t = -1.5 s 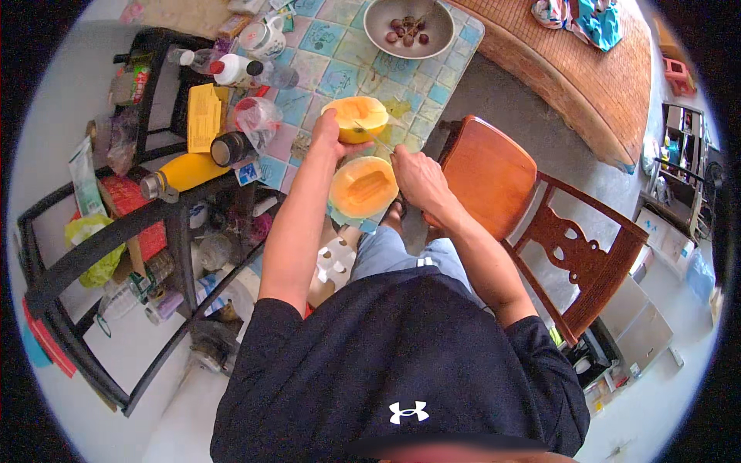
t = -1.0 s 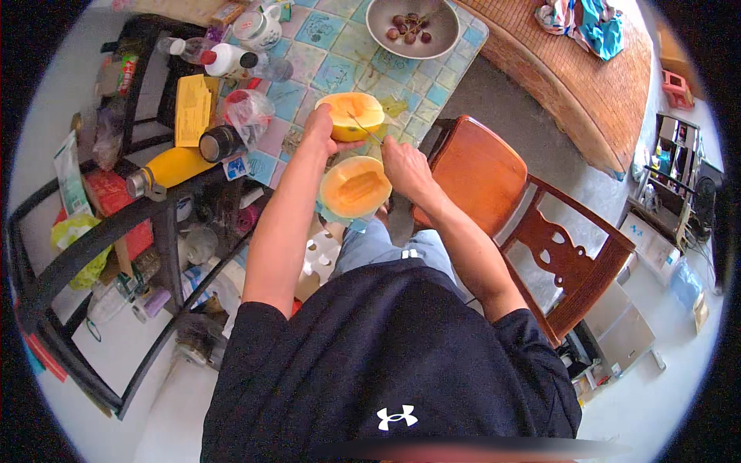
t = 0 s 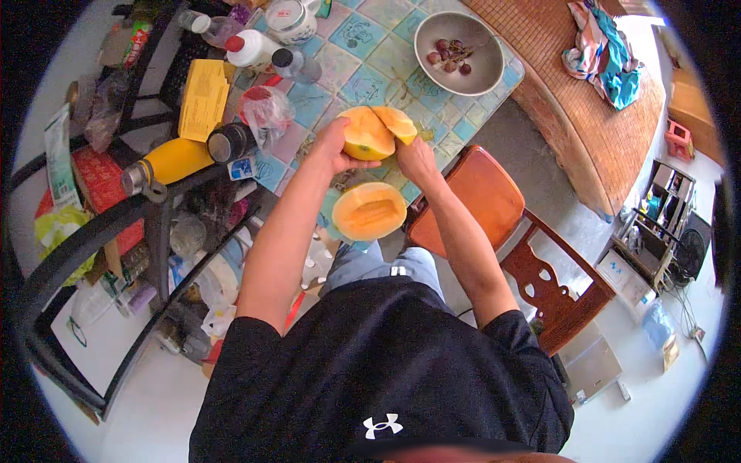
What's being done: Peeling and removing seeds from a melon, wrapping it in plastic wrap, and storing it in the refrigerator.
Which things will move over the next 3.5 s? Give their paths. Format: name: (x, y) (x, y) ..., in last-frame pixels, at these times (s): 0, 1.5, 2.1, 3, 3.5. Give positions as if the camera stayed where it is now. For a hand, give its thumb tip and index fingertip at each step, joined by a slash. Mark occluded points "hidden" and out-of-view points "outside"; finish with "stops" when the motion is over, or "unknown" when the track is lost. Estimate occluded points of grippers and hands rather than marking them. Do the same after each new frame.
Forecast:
trimmed melon half: (366, 134) (338, 139) (352, 110) (339, 107) (339, 107)
melon slice: (397, 123) (441, 148) (437, 136) stops
yellow-handled knife: (390, 130) (474, 146) (464, 147) (494, 184) (501, 230)
left hand: (347, 115)/(362, 120) (330, 110)/(339, 119) (331, 96)/(338, 95) (382, 82)/(386, 73) (382, 52)/(381, 51)
right hand: (395, 140)/(397, 140) (446, 161)/(449, 146) (435, 157)/(450, 143) (470, 190)/(485, 177) (480, 238)/(491, 227)

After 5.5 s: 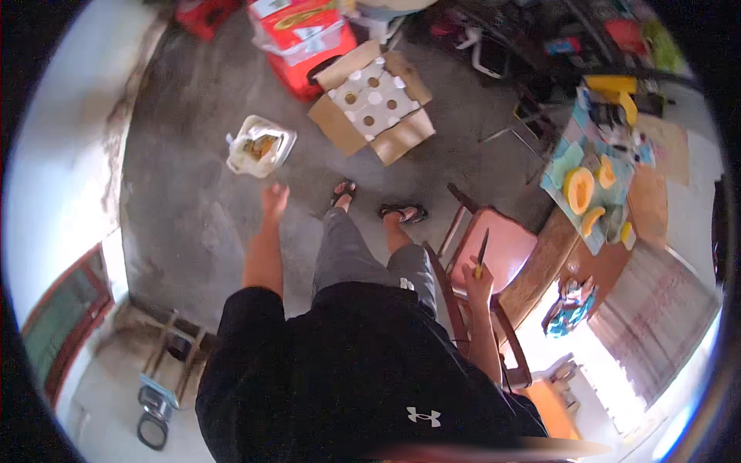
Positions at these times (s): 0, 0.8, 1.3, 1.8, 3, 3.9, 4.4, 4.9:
yellow-handled knife: (480, 253) (526, 287) (527, 297) (532, 272) hidden (631, 220) (622, 211) (613, 193)
white paper tissue: hidden hidden hidden hidden (643, 216) (632, 210) (622, 193) (624, 190)
left hand: (273, 190)/(266, 192) (680, 354)/(658, 372) (685, 197)/(681, 195) (641, 151)/(643, 148) (644, 218)/(642, 206) (629, 211)/(627, 211) (627, 191)/(623, 191) (625, 189)/(623, 185)
right hand: (461, 262)/(464, 259) (518, 282)/(515, 279) (524, 289)/(519, 287) (532, 264)/(527, 266) (642, 221)/(640, 223) (625, 220)/(634, 221) (623, 218)/(628, 219) (611, 221)/(621, 227)

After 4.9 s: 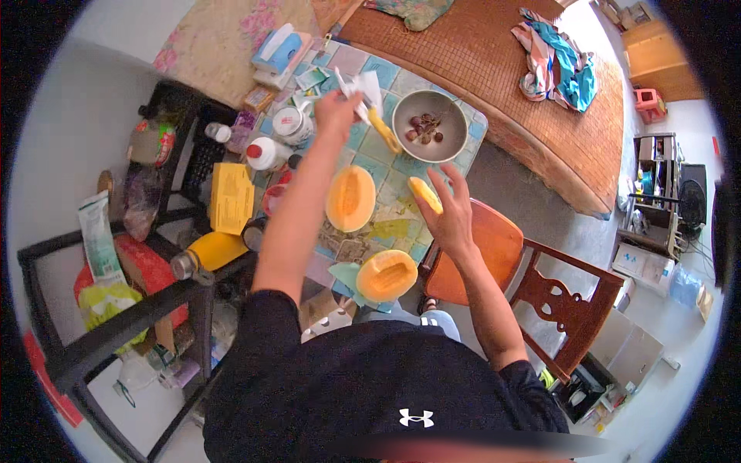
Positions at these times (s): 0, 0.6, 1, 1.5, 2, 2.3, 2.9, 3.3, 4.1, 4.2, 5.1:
yellow-handled knife: (377, 124) (353, 73) (349, 70) hidden hidden hidden hidden hidden hidden hidden hidden
white paper tissue: (362, 93) (330, 79) (340, 78) hidden hidden hidden hidden hidden hidden hidden hidden
left hand: (359, 94)/(355, 91) (328, 68)/(328, 70) (329, 67)/(320, 63) (422, 290)/(425, 289) (440, 336)/(440, 330) (421, 321)/(419, 315) (436, 325)/(432, 323) (510, 356)/(505, 347) (580, 348)/(579, 342) (574, 350)/(573, 343) (611, 402)/(615, 398)
right hand: (422, 199)/(430, 172) (460, 302)/(468, 290) (455, 311)/(461, 300) (454, 354)/(456, 352) (451, 361)/(451, 360) (463, 341)/(466, 341) (485, 375)/(480, 376) (525, 394)/(520, 392) (596, 397)/(592, 401) (600, 395)/(596, 401) (608, 401)/(608, 395)

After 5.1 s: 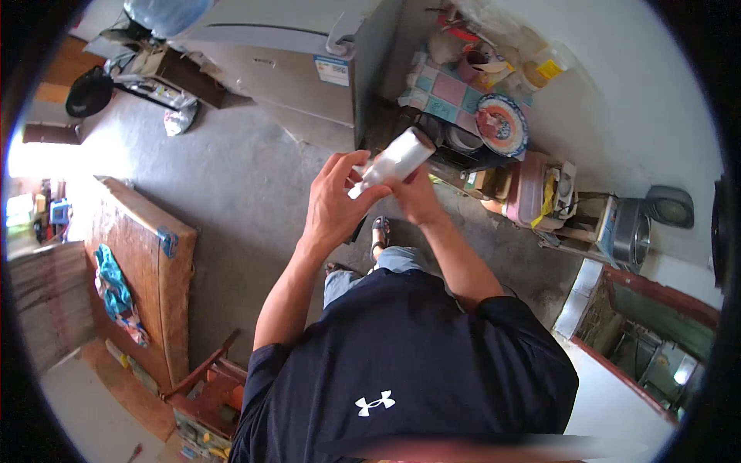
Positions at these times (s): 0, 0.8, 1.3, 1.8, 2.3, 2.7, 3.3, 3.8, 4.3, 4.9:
roll of plastic wrap: (394, 162) (350, 254) (342, 268) (383, 263) (474, 132) (449, 69) (443, 74) (443, 74) hidden hidden
clear plastic wrap sheet: hidden (273, 275) (254, 298) (327, 263) (265, 218) (268, 262) (270, 264) (247, 351) (267, 443) outside
left hand: (373, 187)/(359, 164) (211, 285)/(213, 276) (175, 308)/(171, 298) (320, 235)/(324, 230) (231, 233)/(235, 234) (243, 273)/(247, 272) (240, 283)/(247, 280) (238, 394)/(238, 384) (279, 452)/(274, 448) outside
right hand: (383, 176)/(382, 154) (367, 219)/(328, 211) (331, 232)/(322, 225) (367, 233)/(359, 219) (476, 108)/(486, 104) (443, 56)/(460, 49) (356, 163)/(356, 130) (229, 311)/(214, 299) (251, 451)/(220, 436) outside

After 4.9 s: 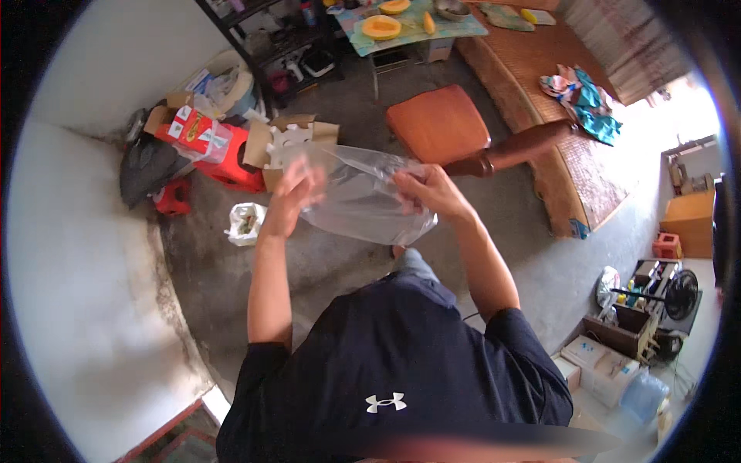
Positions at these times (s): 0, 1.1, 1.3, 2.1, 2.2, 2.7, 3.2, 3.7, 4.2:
melon half: (381, 28) (381, 28) (381, 28) (381, 28) (381, 28) (385, 23) (405, 13) stops
clear plastic wrap sheet: (357, 193) (359, 34) (366, 29) (380, 35) (380, 35) (380, 29) (396, 19) (400, 24) (398, 26)
left hand: (311, 180)/(310, 160) (364, 3)/(346, 15) outside/(358, 8) (395, 15)/(381, 16) (394, 14)/(380, 16) (395, 9)/(381, 13) (406, 3)/(393, 8) (405, 11)/(391, 10) (401, 11)/(395, 21)
right hand: (400, 173)/(394, 186) (393, 42)/(389, 46) (390, 41)/(392, 44) (383, 49)/(389, 52) (382, 48)/(389, 51) (389, 44)/(395, 47) (413, 32)/(418, 36) stops

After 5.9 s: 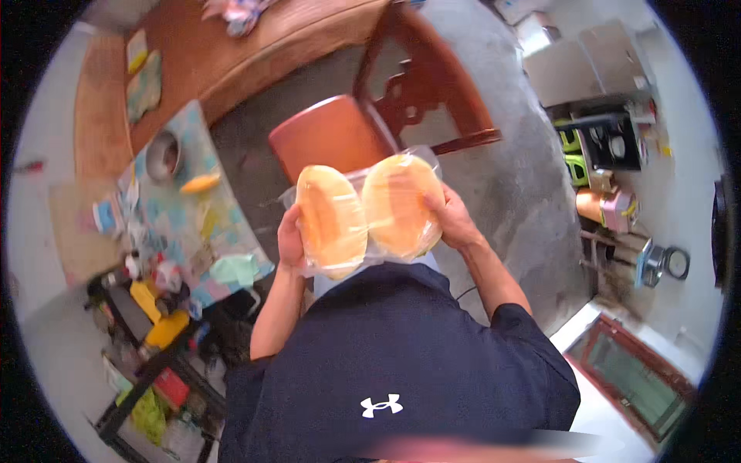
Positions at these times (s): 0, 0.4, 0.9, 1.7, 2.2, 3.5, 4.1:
trimmed melon half: (331, 220) (548, 163) (591, 81) (600, 26) (631, 27) (637, 40) (637, 40)
melon half: (402, 206) (559, 193) (601, 122) (609, 59) (643, 58) (649, 65) (649, 65)
clear plastic wrap sheet: (364, 213) (540, 176) (588, 101) (600, 42) (636, 42) (643, 52) (643, 52)
left hand: (291, 205)/(320, 192) (495, 128)/(512, 133) (557, 60)/(570, 71) (579, 9)/(584, 19) (626, 18)/(625, 26) (596, 9)/(591, 11) (573, 53)/(564, 47)
right hand: (422, 192)/(413, 179) (572, 194)/(561, 182) (611, 127)/(599, 121) (615, 64)/(608, 61) (650, 64)/(645, 65) (658, 87)/(655, 89) (554, 75)/(550, 80)

